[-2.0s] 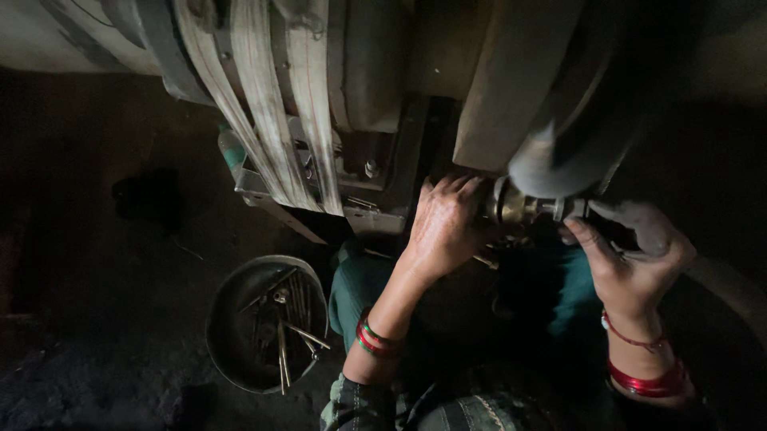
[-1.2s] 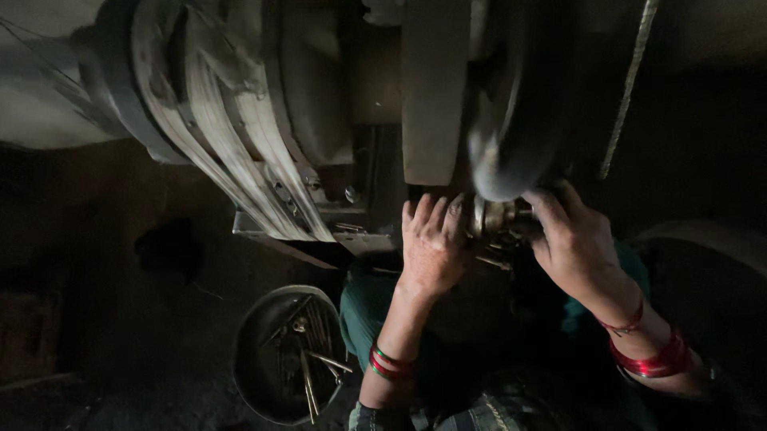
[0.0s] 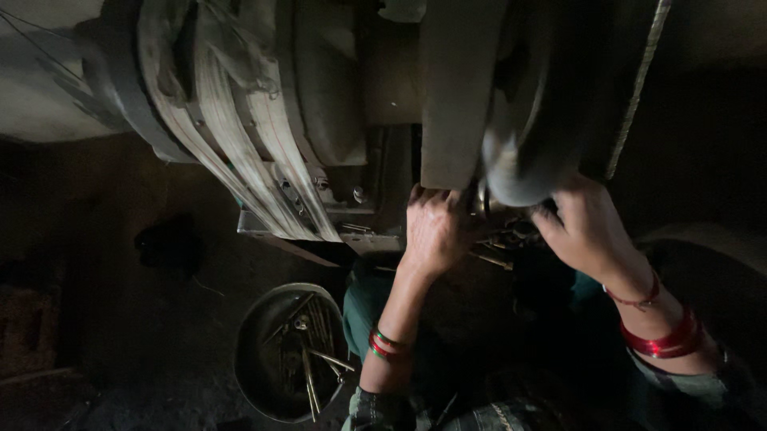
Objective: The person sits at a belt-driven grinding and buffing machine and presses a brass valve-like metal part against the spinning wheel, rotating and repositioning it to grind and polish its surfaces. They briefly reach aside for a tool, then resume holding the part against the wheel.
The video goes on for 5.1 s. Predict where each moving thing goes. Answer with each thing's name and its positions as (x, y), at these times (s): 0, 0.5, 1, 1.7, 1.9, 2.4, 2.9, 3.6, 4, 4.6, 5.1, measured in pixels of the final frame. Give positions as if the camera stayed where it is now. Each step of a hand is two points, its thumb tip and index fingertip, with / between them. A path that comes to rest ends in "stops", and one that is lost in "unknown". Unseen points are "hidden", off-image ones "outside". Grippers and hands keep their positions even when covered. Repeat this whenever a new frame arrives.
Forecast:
brass valve body: (485, 199) (496, 222) (490, 208) (477, 212) (476, 218) (474, 211) (469, 197) (476, 268) (508, 256) (482, 221) (478, 218)
metal holding rod: hidden (532, 223) (525, 218) (516, 211) (514, 217) (511, 212) hidden hidden hidden hidden hidden
steel sleeve nut: hidden hidden (552, 206) (544, 211) (539, 218) (537, 213) (534, 246) (528, 297) (568, 273) (528, 231) (525, 235)
left hand: (491, 223)/(468, 187) (483, 232)/(469, 193) (487, 229)/(463, 193) (474, 229)/(452, 188) (468, 228)/(452, 193) (466, 227)/(448, 188) (454, 222)/(448, 178) (455, 257)/(452, 238) (499, 265)/(478, 226) (490, 239)/(466, 197) (485, 240)/(462, 194)
right hand: (526, 207)/(527, 188) (529, 225)/(532, 197) (516, 213)/(550, 194) (506, 221)/(555, 195) (507, 230)/(555, 207) (501, 222)/(553, 200) (498, 196)/(538, 163) (492, 310)/(526, 268) (531, 275)/(549, 251) (501, 236)/(524, 211) (489, 242)/(516, 215)

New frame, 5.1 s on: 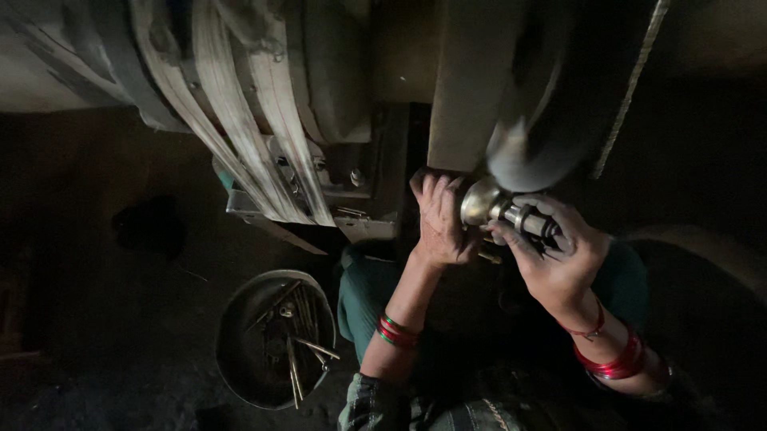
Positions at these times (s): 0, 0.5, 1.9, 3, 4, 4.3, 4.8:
brass valve body: (482, 202) (482, 195) (471, 192) (463, 191) (470, 191) (471, 197) (462, 261)
steel sleeve nut: (531, 220) (534, 211) (519, 222) (516, 212) (517, 220) (518, 228) (511, 296)
left hand: (487, 226)/(466, 177) (487, 218)/(467, 170) (471, 219)/(459, 166) (465, 208)/(452, 167) (465, 213)/(458, 161) (471, 219)/(460, 170) (473, 274)/(442, 236)
right hand: (494, 226)/(523, 199) (495, 216)/(526, 189) (506, 236)/(544, 223) (512, 213)/(539, 210) (521, 224)/(541, 215) (523, 229)/(543, 222) (521, 311)/(524, 305)

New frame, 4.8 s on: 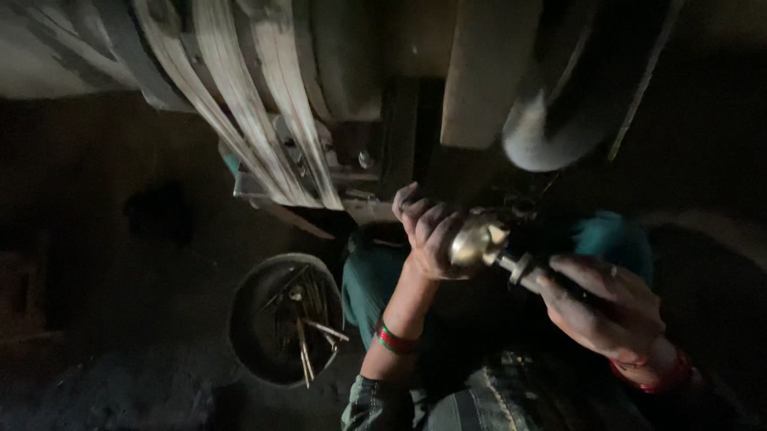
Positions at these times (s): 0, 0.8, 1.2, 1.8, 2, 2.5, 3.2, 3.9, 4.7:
brass valve body: (478, 241) (489, 268) (493, 230) (501, 189) (499, 184) (492, 173) (506, 260) (576, 358) (588, 325)
metal holding rod: (507, 261) (514, 279) (528, 235) (537, 186) (531, 180) (536, 219) (542, 276) hidden hidden
steel sleeve nut: (529, 274) (542, 294) (558, 235) (568, 183) (561, 176) (567, 221) (576, 286) (536, 410) (559, 325)
left hand: (489, 254)/(458, 215) (528, 278)/(460, 242) (521, 242)/(472, 204) (520, 203)/(486, 165) (516, 202)/(482, 165) (507, 197)/(472, 160) (501, 246)/(485, 227) (570, 391)/(603, 323) (627, 391)/(574, 276)
right hand: (538, 290)/(543, 283) (532, 318)/(565, 293) (547, 252)/(576, 231) (559, 198)/(597, 175) (550, 188)/(583, 168) (540, 182)/(623, 158) (576, 304)/(590, 282) (586, 378)/(596, 335) (571, 327)/(586, 303)

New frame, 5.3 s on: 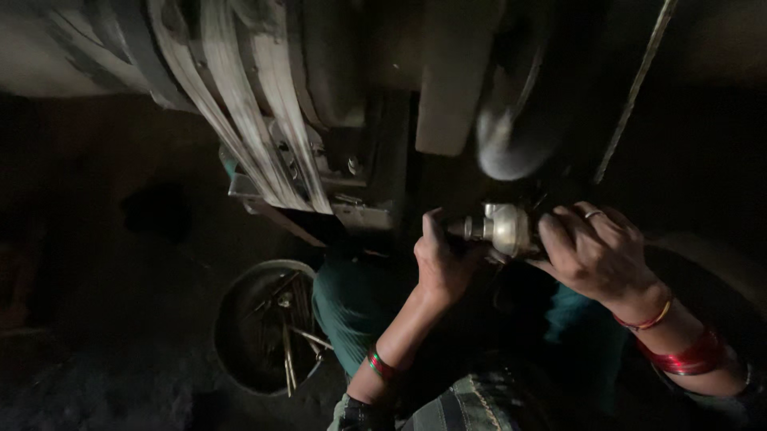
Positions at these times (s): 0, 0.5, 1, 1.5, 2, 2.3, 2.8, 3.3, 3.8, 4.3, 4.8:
brass valve body: (508, 230) (498, 190) (513, 183) (521, 183) (510, 193) (505, 187) (514, 199) (509, 189) (504, 198) (505, 190) (496, 184)
steel sleeve nut: (465, 227) (461, 191) (474, 184) (477, 178) (466, 173) (465, 163) (468, 175) (466, 164) (454, 201) (464, 195) (465, 185)
left hand: (483, 238)/(449, 210) (460, 206)/(440, 171) (474, 199)/(449, 171) (469, 192)/(452, 163) (466, 188)/(432, 155) (466, 179)/(441, 150) (468, 190)/(440, 160) (469, 184)/(440, 153) (453, 204)/(426, 189) (445, 200)/(439, 184) (450, 191)/(442, 177)
right hand: (512, 252)/(559, 224) (476, 204)/(534, 192) (491, 204)/(524, 156) (498, 208)/(529, 162) (501, 198)/(546, 213) (497, 192)/(533, 207) (496, 207)/(544, 218) (488, 201)/(537, 209) (491, 229)/(551, 206) (489, 226)/(523, 159) (476, 216)/(496, 140)

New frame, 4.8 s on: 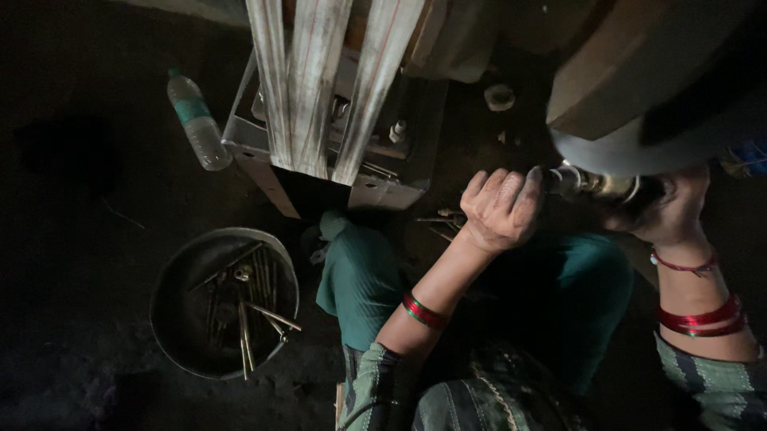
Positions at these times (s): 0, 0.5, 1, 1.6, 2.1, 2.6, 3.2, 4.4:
brass valve body: (612, 186) (613, 193) (598, 178) (592, 180) (580, 167) (587, 189) (590, 240) outside
steel sleeve nut: (562, 181) (576, 200) (578, 182) (576, 198) (559, 194) (544, 191) (536, 229) hidden
left hand: (537, 185)/(539, 169) (549, 195)/(554, 198) (564, 192)/(566, 188) (559, 203)/(562, 209) (541, 178)/(545, 159) (521, 192)/(524, 180) (505, 220)/(506, 209) (578, 419)/(573, 393)
right hand: (589, 217)/(624, 139) (576, 207)/(608, 148) (561, 179)/(594, 116) (558, 187)/(601, 125) (550, 171)/(584, 107) (564, 208)/(599, 156) (558, 264)/(596, 247) outside

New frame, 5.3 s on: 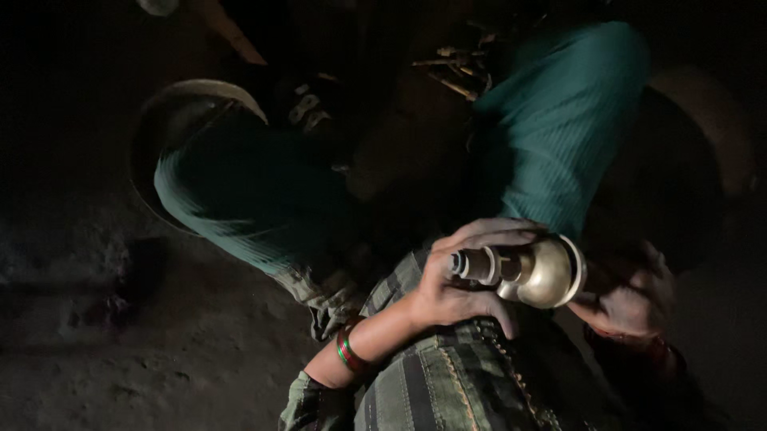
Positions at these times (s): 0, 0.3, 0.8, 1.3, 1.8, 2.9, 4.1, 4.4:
brass valve body: (545, 272) (513, 309) (450, 283) hidden hidden hidden hidden hidden
metal holding rod: (457, 262) (437, 280) (471, 256) hidden hidden hidden (433, 136) (476, 166)
steel sleeve nut: (482, 266) (458, 298) hidden hidden hidden hidden hidden hidden
left hand: (509, 323)/(516, 240) (505, 356)/(506, 276) (459, 314)/(462, 276) (211, 219)/(219, 214) (289, 165)/(294, 165) (433, 180)/(432, 184) (441, 145)/(439, 147) (459, 174)/(455, 185)
right hand: (559, 281)/(586, 267) (536, 333)/(553, 320) (465, 268)/(455, 244) unknown

